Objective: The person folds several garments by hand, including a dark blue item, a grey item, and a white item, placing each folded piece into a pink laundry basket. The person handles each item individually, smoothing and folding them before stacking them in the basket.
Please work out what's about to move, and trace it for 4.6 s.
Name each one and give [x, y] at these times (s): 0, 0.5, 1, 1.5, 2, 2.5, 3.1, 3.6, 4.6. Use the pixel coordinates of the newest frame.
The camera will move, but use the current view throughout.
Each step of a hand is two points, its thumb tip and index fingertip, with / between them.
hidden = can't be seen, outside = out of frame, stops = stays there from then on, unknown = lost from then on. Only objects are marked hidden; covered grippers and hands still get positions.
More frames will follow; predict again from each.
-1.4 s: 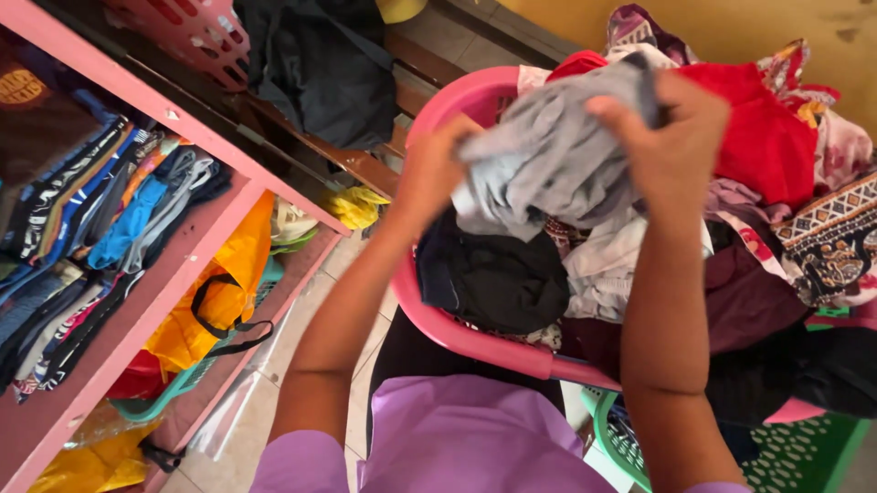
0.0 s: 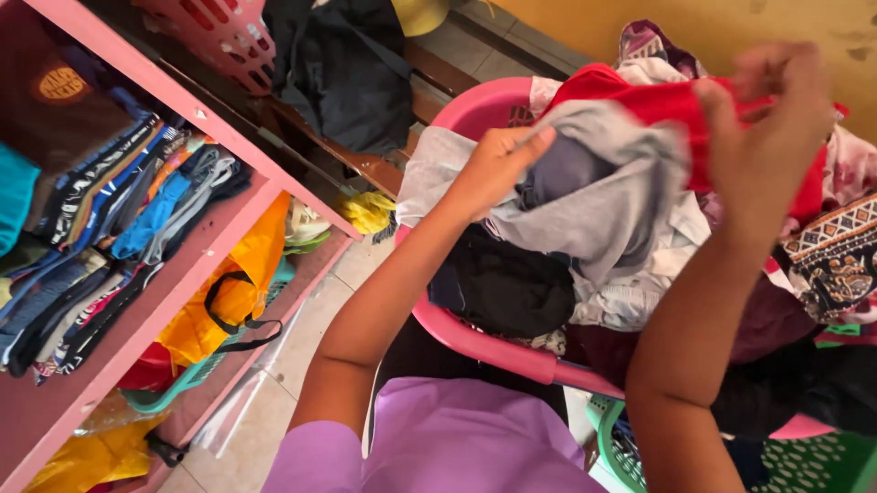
grey shirt with navy sleeves and print: [575, 192] [524, 158] [523, 184] [520, 153] [522, 151] [578, 107] [571, 176] [531, 156] [560, 183]
left hand: [550, 136]/[566, 147] [483, 93]/[521, 100] [561, 189]/[551, 144] [446, 104]/[433, 101] [509, 135]/[509, 91] outside [503, 124]/[512, 100] [471, 126]/[478, 110] [551, 162]/[536, 106]
right hand: [699, 101]/[728, 93] [546, 175]/[571, 170] [579, 151]/[582, 144] [597, 125]/[613, 123] [569, 183]/[593, 156] [760, 94]/[786, 79] [630, 128]/[620, 103] [586, 131]/[592, 96] [607, 162]/[603, 126]

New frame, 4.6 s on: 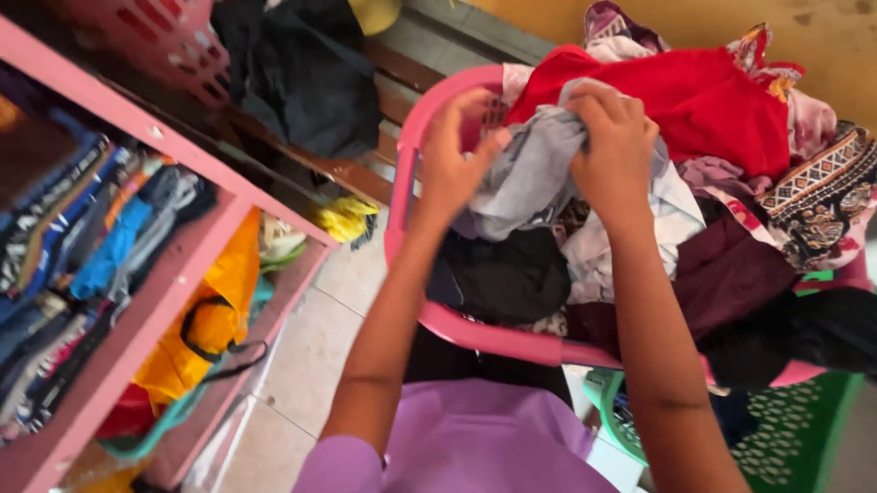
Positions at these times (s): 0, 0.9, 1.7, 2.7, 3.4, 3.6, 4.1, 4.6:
grey shirt with navy sleeves and print: [537, 167] [496, 153] [509, 156] [515, 144] [505, 127] [504, 119] [591, 133] [507, 139]
left hand: [527, 148]/[506, 94] [470, 124]/[478, 109] [486, 138]/[495, 114] [522, 142]/[501, 84] [437, 114]/[438, 98] [403, 91]/[405, 86] [532, 121]/[542, 100] [476, 80]/[515, 73]
right hand: [580, 140]/[571, 106] [530, 148]/[535, 135] [566, 128]/[563, 94] [541, 119]/[556, 116] [560, 145]/[570, 123] [630, 106]/[637, 101] [666, 74]/[672, 80] [520, 160]/[544, 129]

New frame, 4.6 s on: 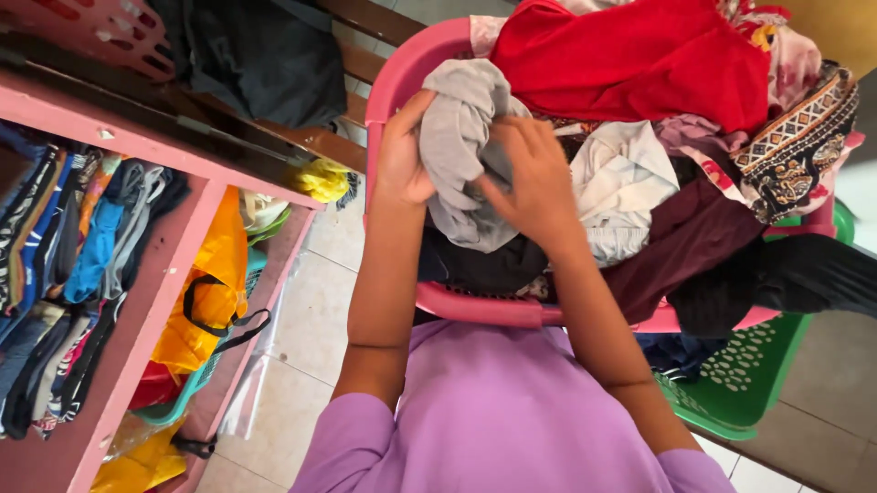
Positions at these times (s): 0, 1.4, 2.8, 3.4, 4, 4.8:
grey shirt with navy sleeves and print: [463, 151] [753, 344] hidden hidden hidden [662, 355]
white patterned garment: [621, 189] [621, 189] [527, 137] [273, 176] [270, 127] [458, 134]
left hand: [425, 91]/[464, 78] [671, 339]/[719, 270] [411, 84]/[360, 40] [81, 89]/[59, 51] [176, 46]/[142, 25] [400, 130]/[372, 91]
right hand: [478, 173]/[498, 141] [748, 353]/[799, 345] [700, 20]/[723, 26] [442, 217]/[409, 200] [426, 151]/[418, 154] [518, 109]/[537, 99]

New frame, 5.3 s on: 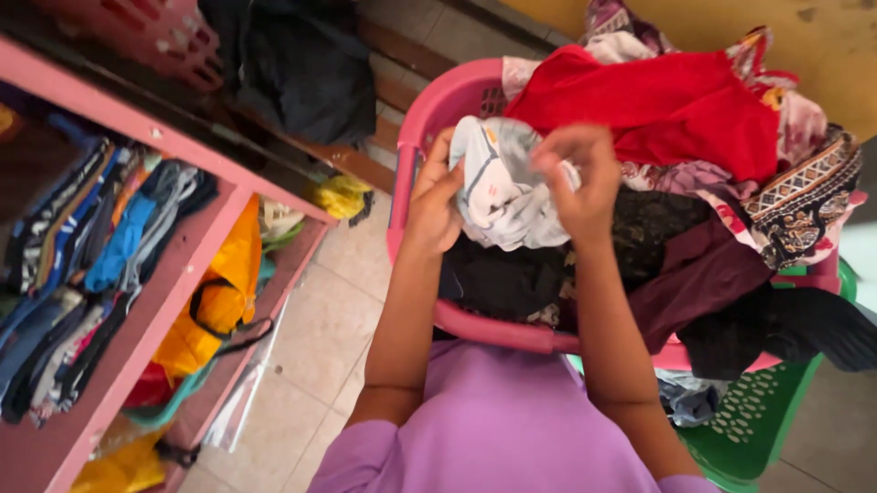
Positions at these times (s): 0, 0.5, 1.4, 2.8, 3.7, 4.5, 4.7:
white patterned garment: [507, 185] [492, 185] [552, 162] [522, 167] [528, 182] [526, 175] [481, 169]
left hand: [467, 162]/[472, 135] [439, 190]/[439, 136] [512, 189]/[486, 112] [418, 172]/[390, 141] [477, 185]/[474, 147] [487, 181]/[474, 126] [394, 169]/[394, 129]
right hand: [538, 152]/[554, 135] [476, 219]/[476, 168] [618, 134]/[603, 120] [699, 135]/[695, 141] [576, 173]/[583, 159] [563, 153]/[555, 130] [611, 121]/[618, 118]

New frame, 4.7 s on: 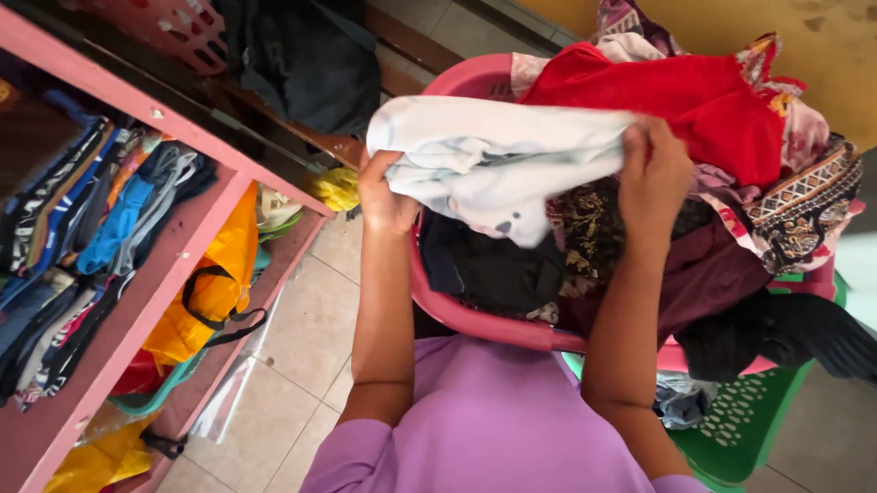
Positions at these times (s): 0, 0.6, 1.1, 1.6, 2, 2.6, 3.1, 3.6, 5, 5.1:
white patterned garment: [493, 162] [485, 139] [544, 173] [520, 176] [558, 194] [483, 205] [515, 197] [616, 163] [483, 206] [532, 212]
left hand: [404, 157]/[406, 117] [425, 126]/[402, 88] [544, 190]/[521, 164] [395, 116]/[418, 137] [505, 188]/[510, 153] [498, 178]/[481, 136] [443, 142]/[457, 137] [486, 171]/[479, 154] [351, 115]/[327, 79] [426, 144]/[391, 98]
right hand: [628, 119]/[634, 116] [599, 149]/[608, 143] [599, 142]/[609, 144] [583, 158]/[602, 148] [617, 152]/[640, 149] [535, 178]/[545, 172] [639, 152]/[664, 144] [738, 138]/[758, 93] [597, 133]/[591, 152] [650, 119]/[633, 138]

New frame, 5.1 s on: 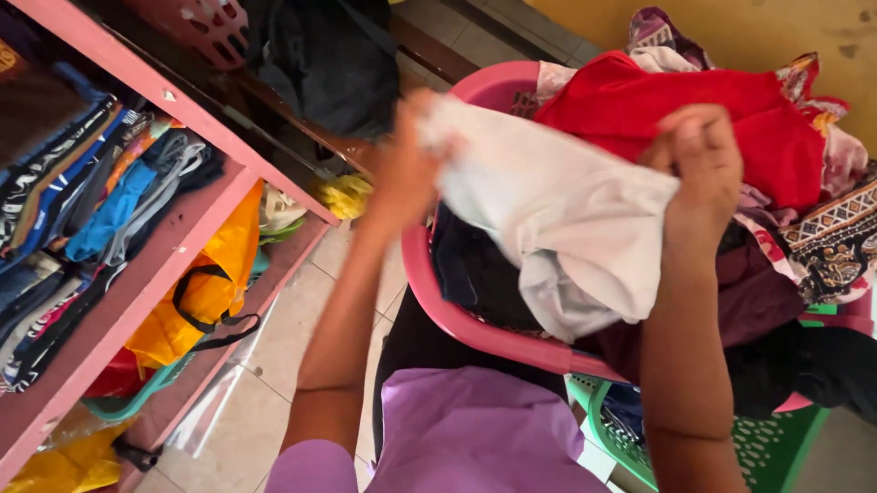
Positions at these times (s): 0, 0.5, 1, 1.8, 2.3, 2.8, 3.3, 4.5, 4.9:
white patterned garment: [562, 212] [620, 207] [513, 216] [582, 216] [598, 177] [591, 162] [534, 193] [504, 148] [586, 143]
left hand: [461, 136]/[430, 88] [468, 168]/[474, 153] [488, 131]/[506, 126] [546, 243]/[571, 223] [440, 88]/[435, 91] [515, 200]/[519, 162] [525, 188]/[487, 112] [506, 158]/[511, 130] [507, 144]/[493, 113]
right hand: [692, 127]/[672, 145] [860, 132]/[830, 137] [574, 194]/[579, 191] [697, 145]/[671, 161] [805, 129]/[774, 151] [623, 163]/[667, 96] [597, 159]/[595, 109] [527, 198]/[528, 171] [675, 83]/[651, 76]

